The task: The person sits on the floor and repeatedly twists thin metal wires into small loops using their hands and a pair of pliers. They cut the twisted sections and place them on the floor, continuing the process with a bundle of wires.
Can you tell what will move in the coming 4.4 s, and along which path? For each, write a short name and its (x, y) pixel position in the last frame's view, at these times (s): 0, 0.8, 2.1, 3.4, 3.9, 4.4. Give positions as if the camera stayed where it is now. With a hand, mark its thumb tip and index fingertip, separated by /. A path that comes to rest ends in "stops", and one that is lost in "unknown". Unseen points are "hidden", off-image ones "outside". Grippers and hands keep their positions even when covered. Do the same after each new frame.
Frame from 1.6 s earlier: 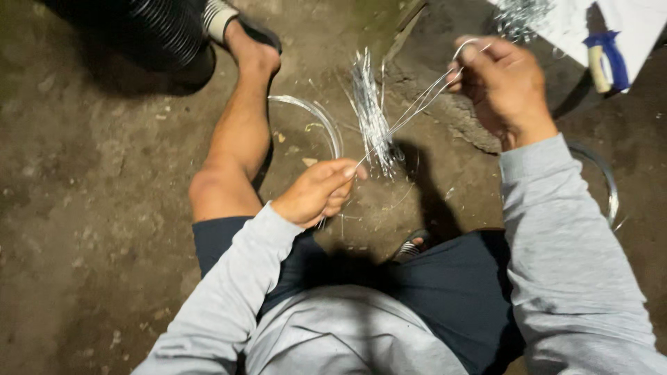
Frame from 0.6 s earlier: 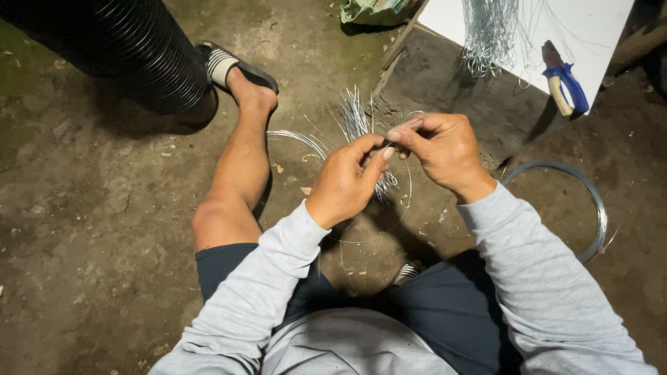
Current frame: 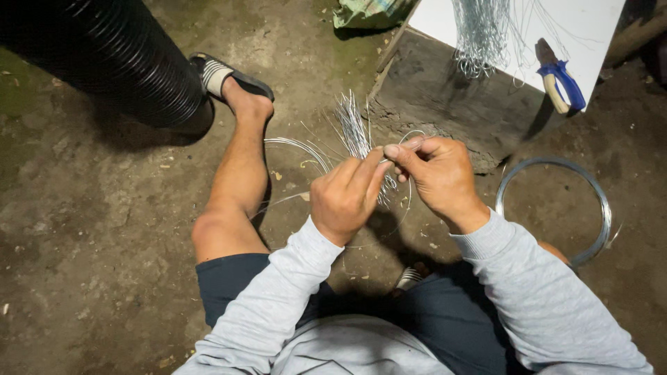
thin silver wire strands with looped end: (388, 156) (389, 168) (375, 174) (384, 190) (377, 193) (368, 179)
left hand: (386, 166)/(378, 150) (378, 176)/(382, 166) (367, 181)/(367, 171) (372, 197)/(375, 188) (369, 196)/(371, 190) (356, 187)/(364, 173)
right hand: (392, 150)/(391, 157) (403, 152)/(397, 168) (389, 196)/(386, 181) (397, 193)/(398, 185) (386, 197)/(377, 196) (375, 195)/(371, 193)

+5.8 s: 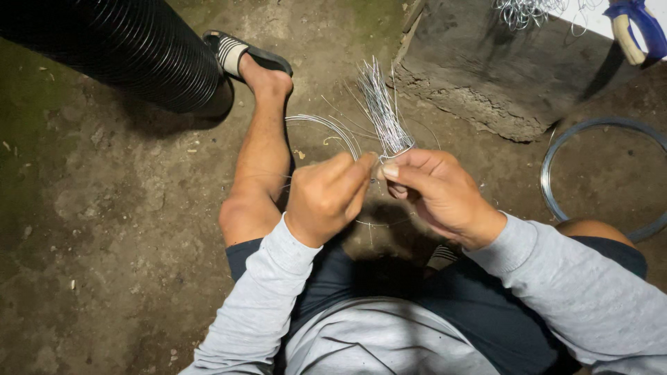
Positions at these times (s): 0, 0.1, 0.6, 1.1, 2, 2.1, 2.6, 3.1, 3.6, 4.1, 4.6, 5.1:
thin silver wire strands with looped end: (379, 160) (377, 161) (380, 174) (387, 181) (381, 183) (380, 183) (381, 205) (385, 209) (377, 193) (380, 199) (382, 206) (382, 213)
left hand: (367, 174)/(372, 158) (365, 167)/(367, 157) (371, 181)/(369, 176) (379, 190)/(381, 185) (373, 191)/(373, 184) (372, 190)/(370, 183) (373, 212)/(368, 208) (371, 221)/(372, 210) (369, 198)/(367, 199) (371, 202)/(371, 197) (376, 214)/(374, 208) (377, 220)/(374, 214)
right hand: (389, 170)/(380, 176) (391, 182)/(388, 181) (393, 196)/(390, 167) (401, 186)/(399, 179) (390, 191)/(390, 173) (390, 190)/(390, 174) (397, 208)/(397, 203) (394, 208)/(396, 218) (386, 203)/(390, 187) (395, 206)/(393, 194) (391, 208)/(391, 214) (391, 212)/(394, 220)

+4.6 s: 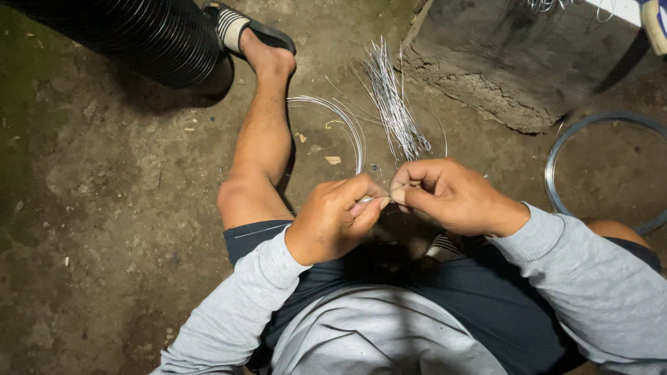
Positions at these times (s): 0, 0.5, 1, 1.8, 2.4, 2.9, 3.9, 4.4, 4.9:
thin silver wire strands with looped end: (388, 197) (388, 204) (384, 213) (423, 109) (446, 95) (419, 86) (362, 89) (373, 103) (376, 97)
pliers with blue and cream handles: (656, 17) (656, 17) (656, 17) (656, 17) outside outside (397, 164) (394, 167) (400, 168)
left hand: (382, 205)/(380, 199) (383, 211)/(380, 204) (378, 217)/(365, 215) (429, 141)/(423, 100) (421, 143)/(423, 126) (395, 142)/(407, 136) (334, 150)/(347, 153) (341, 153)/(355, 157) (342, 151)/(357, 156)
right hand: (397, 199)/(396, 205) (397, 203)/(400, 211) (399, 220)/(410, 216) (426, 119)/(415, 125) (614, 20)/outside (637, 18)/outside (398, 179)/(394, 161) (399, 182)/(394, 173) (406, 179)/(395, 167)

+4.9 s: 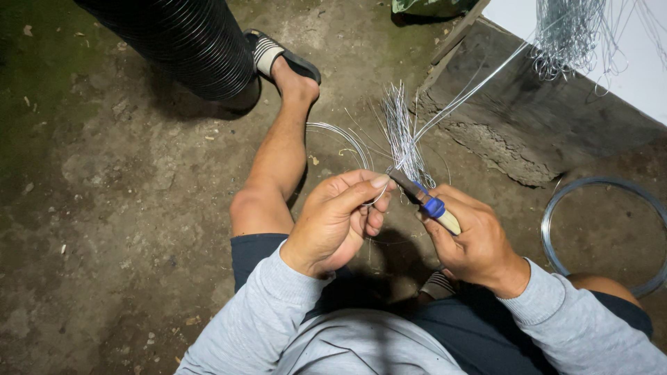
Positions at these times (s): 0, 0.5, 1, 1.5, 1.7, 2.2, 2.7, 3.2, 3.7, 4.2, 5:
thin silver wire strands with looped end: (415, 140) (410, 127) (412, 138) (412, 133) (412, 132) (410, 130) (409, 132) (411, 135) (414, 141) (419, 145) (471, 76)
pliers with blue and cream handles: (430, 204) (426, 199) (420, 202) (422, 204) (423, 205) (419, 205) (423, 207) (423, 207) (425, 209) (428, 207) (596, 119)
left hand: (376, 181)/(388, 188) (378, 181)/(378, 171) (375, 186)/(377, 170) (380, 181)/(383, 176) (380, 179)/(384, 177) (379, 177)/(385, 179) (374, 174)/(382, 178) (373, 176)/(385, 179) (380, 183)/(390, 186) (384, 186)/(396, 189) (455, 124)/(458, 115)
right hand: (428, 217)/(420, 204) (419, 217)/(411, 206) (413, 219)/(413, 197) (413, 221)/(414, 200) (413, 221)/(415, 198) (410, 223)/(409, 207) (413, 218)/(413, 201) (413, 217)/(413, 200) (414, 215)/(413, 197) (416, 215)/(412, 195) (568, 136)/(583, 141)

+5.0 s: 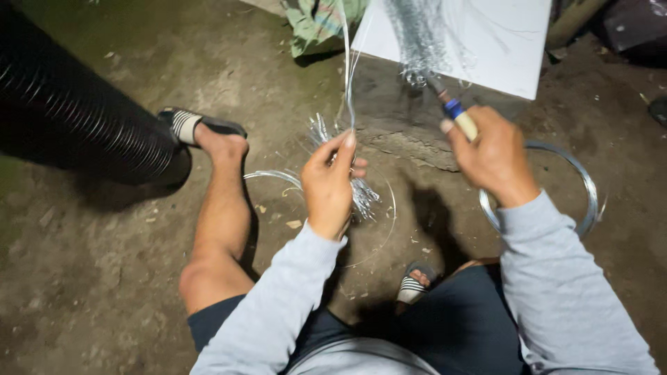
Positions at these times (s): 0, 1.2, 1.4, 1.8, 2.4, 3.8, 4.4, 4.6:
thin silver wire strands with looped end: hidden hidden hidden hidden hidden (414, 191) (403, 191) (384, 197)
left hand: (350, 143)/(353, 133) (374, 99)/(366, 101) (314, 166)/(309, 164) (318, 263)/(319, 259) (339, 279)/(347, 274) (348, 240)/(344, 238) (367, 257)/(375, 246) (361, 240)/(364, 228)

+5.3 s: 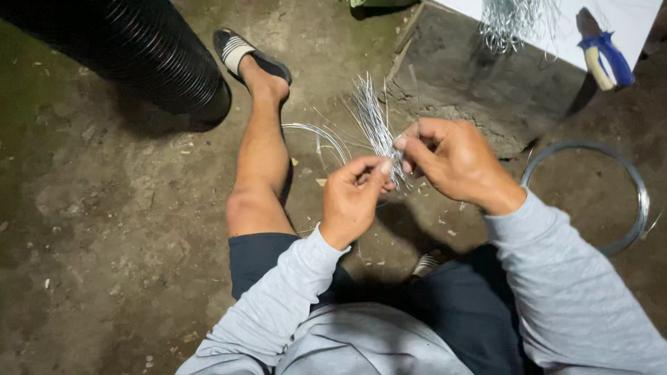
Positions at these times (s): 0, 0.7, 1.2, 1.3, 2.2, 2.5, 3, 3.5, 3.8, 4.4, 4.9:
thin silver wire strands with looped end: (395, 154) (380, 169) (398, 151) (398, 148) (384, 159) (383, 159) (380, 163) (380, 163) (377, 161) (381, 192) (376, 179)
left hand: (385, 167)/(391, 162) (376, 159)/(389, 157) (388, 163)/(393, 154) (386, 162)/(383, 148) (370, 168)/(374, 156) (370, 168)/(373, 158) (369, 169)/(369, 163) (369, 172)/(374, 170) (366, 168)/(364, 162) (371, 201)/(375, 193) (364, 184)/(365, 178)
right hand: (403, 143)/(404, 154) (370, 186)/(371, 197) (414, 139)/(407, 143) (414, 138)/(410, 144) (407, 147)/(399, 148) (407, 147)/(398, 147) (404, 150)/(399, 149) (395, 168)/(391, 155) (384, 180)/(381, 168) (388, 182)/(386, 182) (387, 185)/(380, 185)

